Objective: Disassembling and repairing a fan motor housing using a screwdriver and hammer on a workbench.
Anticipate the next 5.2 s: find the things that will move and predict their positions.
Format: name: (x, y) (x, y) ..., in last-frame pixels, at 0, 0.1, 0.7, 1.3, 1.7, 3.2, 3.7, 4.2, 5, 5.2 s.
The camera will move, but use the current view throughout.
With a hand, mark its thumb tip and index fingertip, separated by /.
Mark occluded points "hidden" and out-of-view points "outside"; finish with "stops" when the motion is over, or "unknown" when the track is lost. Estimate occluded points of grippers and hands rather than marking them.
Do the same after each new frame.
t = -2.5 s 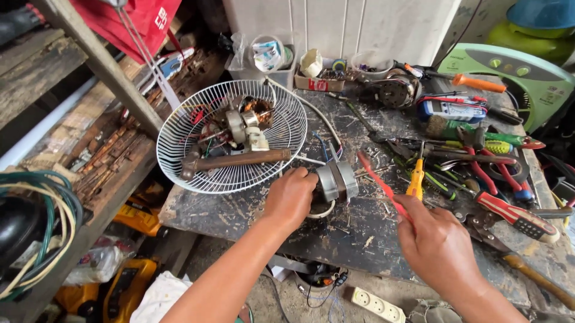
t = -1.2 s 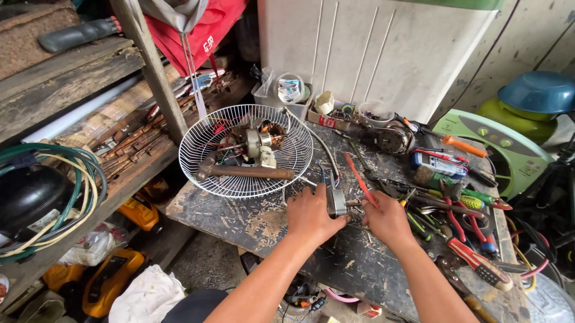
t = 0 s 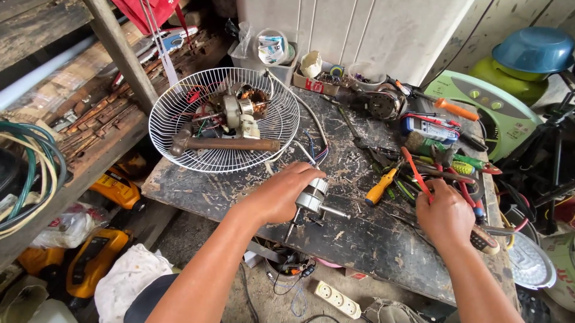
silver fan motor with white cable: (312, 195) (311, 196) (308, 193) (314, 192) (318, 190) (313, 193) (300, 186) (301, 188) (298, 183) (296, 183)
red toothbrush: (418, 176) (416, 175) (395, 168) (406, 165) (361, 194) (426, 178) stops
left hand: (279, 201)/(325, 176) (277, 201)/(324, 183) (278, 193)/(298, 167) (323, 220)/(306, 167) (314, 214)/(311, 168) (320, 215)/(314, 173) (299, 212)/(310, 170) (298, 211)/(309, 170) (303, 202)/(290, 160) (301, 203)/(283, 164)
right hand: (424, 194)/(429, 186) (422, 194)/(427, 185) (386, 196)/(386, 180) (410, 197)/(410, 178) (368, 228)/(369, 205) (437, 196)/(437, 186) (423, 195)/(430, 184) (416, 188)/(421, 176) (371, 180)/(369, 176) (365, 161)/(362, 157)

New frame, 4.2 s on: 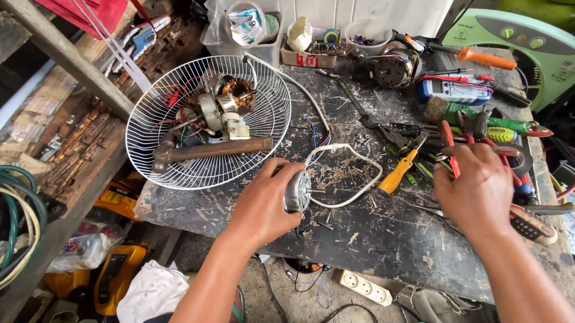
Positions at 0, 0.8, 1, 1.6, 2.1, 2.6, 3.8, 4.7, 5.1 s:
left hand: (297, 218)/(304, 168) (300, 210)/(279, 161) (299, 210)/(273, 165) (292, 210)/(279, 171) (296, 205)/(281, 167) (297, 212)/(283, 171) (298, 213)/(278, 172) stops
right hand: (439, 168)/(444, 152) (382, 164)/(381, 159) (374, 142)/(370, 137) (368, 133)/(365, 132) (385, 147)/(379, 146) (366, 139)/(365, 137) (309, 184)/(304, 179) (310, 167)/(307, 162) (371, 133)/(364, 128)

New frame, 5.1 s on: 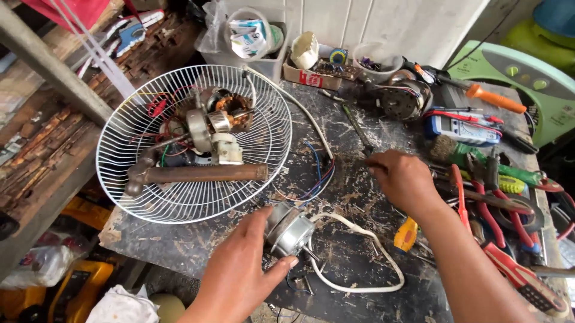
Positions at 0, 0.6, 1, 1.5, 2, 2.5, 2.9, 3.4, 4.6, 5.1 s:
silver fan motor with white cable: (288, 231) (294, 242) (294, 242) (294, 242) (294, 242) (294, 242) (294, 242) (294, 242) (288, 245) (286, 241)
black-handled screwdriver: hidden hidden hidden hidden (560, 242) (560, 242) (548, 235) (539, 215) (368, 277) (339, 250)
left hand: (296, 259)/(269, 208) (284, 215)/(289, 205) (279, 221)/(285, 214) (306, 253)/(308, 248) (278, 227)/(284, 215) (269, 214)/(277, 207) (280, 207)/(276, 203) (280, 207)/(276, 204) (295, 212)/(300, 214) (288, 209)/(296, 210)
right hand: (375, 169)/(367, 162) (289, 200)/(285, 193) (291, 234)/(275, 214) (331, 291)/(313, 248) (488, 248)/(481, 229) outside (567, 265)/(561, 255) (543, 218)/(538, 209) (376, 300)/(368, 276) (342, 263)/(338, 237)

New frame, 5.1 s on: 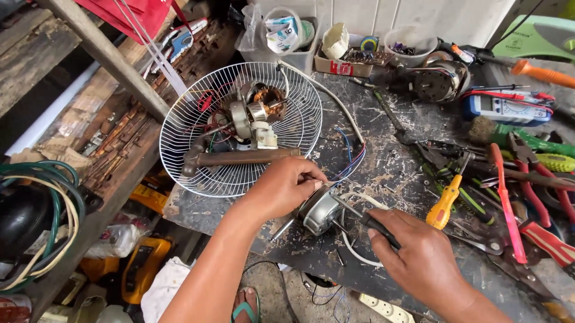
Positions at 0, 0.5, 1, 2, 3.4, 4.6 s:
silver fan motor with white cable: (320, 211) (320, 211) (323, 210) (323, 210) (319, 211) (329, 203)
black-handled screwdriver: (370, 222) (369, 217) (370, 217) (369, 213) (369, 210) (392, 196)
left hand: (321, 182)/(328, 184) (319, 179)/(325, 185) (319, 180)/(325, 186) (317, 179)/(323, 188) (316, 177)/(304, 193) (316, 171)/(328, 162)
right hand: (372, 232)/(369, 210) (370, 228)/(367, 205) (375, 230)/(371, 208) (371, 224)/(368, 201) (369, 222)/(367, 198) (389, 207)/(391, 185)

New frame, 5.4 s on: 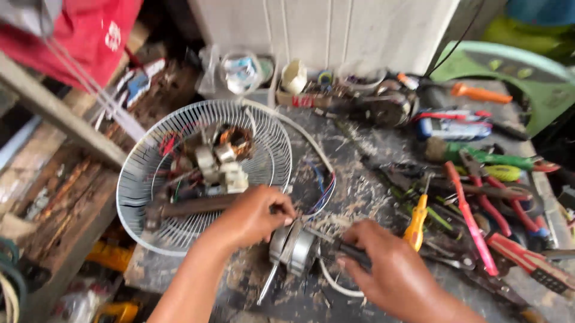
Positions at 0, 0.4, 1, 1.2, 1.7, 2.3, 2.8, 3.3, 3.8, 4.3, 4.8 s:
silver fan motor with white cable: (294, 249) (296, 245) (294, 246) (295, 246) (296, 246) (296, 246) (295, 249) (303, 262) (301, 264) (294, 260) (298, 257)
black-handled screwdriver: (344, 248) (341, 235) (341, 240) (340, 242) (342, 236) (342, 238) (345, 248) (348, 286) (347, 257) (344, 247) (386, 276)
left hand: (290, 216)/(294, 221) (292, 217)/(297, 220) (294, 220)/(296, 223) (292, 221)/(297, 222) (293, 220)/(297, 222) (295, 220)/(294, 224) (296, 216)/(293, 223) (291, 227)/(296, 233) (292, 219)/(300, 222) (291, 216)/(297, 219) (294, 214)/(298, 218)
right hand: (340, 254)/(347, 241) (347, 241)/(350, 243) (347, 250)/(350, 241) (340, 253)/(352, 247) (350, 245)/(352, 241) (343, 247)/(348, 241) (345, 258)/(346, 238) (348, 294)/(348, 285) (353, 254)/(360, 267) (340, 246)/(350, 251) (383, 283)/(389, 281)

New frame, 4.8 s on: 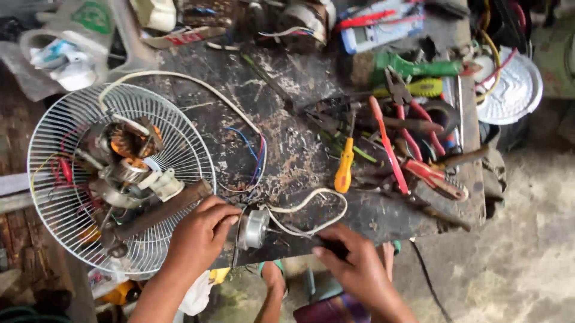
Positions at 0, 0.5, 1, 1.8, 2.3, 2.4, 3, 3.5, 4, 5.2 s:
black-handled screwdriver: (319, 240) (336, 175) (328, 182) (329, 180) (327, 183) (327, 181) (315, 154) (311, 150) (262, 218) (318, 163)
left hand: (233, 218)/(239, 211) (286, 142)/(287, 128) (283, 134)/(287, 130) (288, 133)/(284, 142) (280, 138)/(282, 134) (270, 142)/(271, 138) (209, 233)/(213, 228) (215, 257)/(218, 250) (221, 257)/(223, 251) (280, 187)/(283, 180)
right hand: (316, 248)/(321, 241) (337, 187)/(343, 183) (324, 190)/(331, 184) (325, 190)/(335, 181) (323, 190)/(333, 181) (324, 188)/(333, 180) (315, 161)/(316, 152) (309, 155)/(312, 153) (253, 226)/(252, 223) (323, 177)/(325, 168)

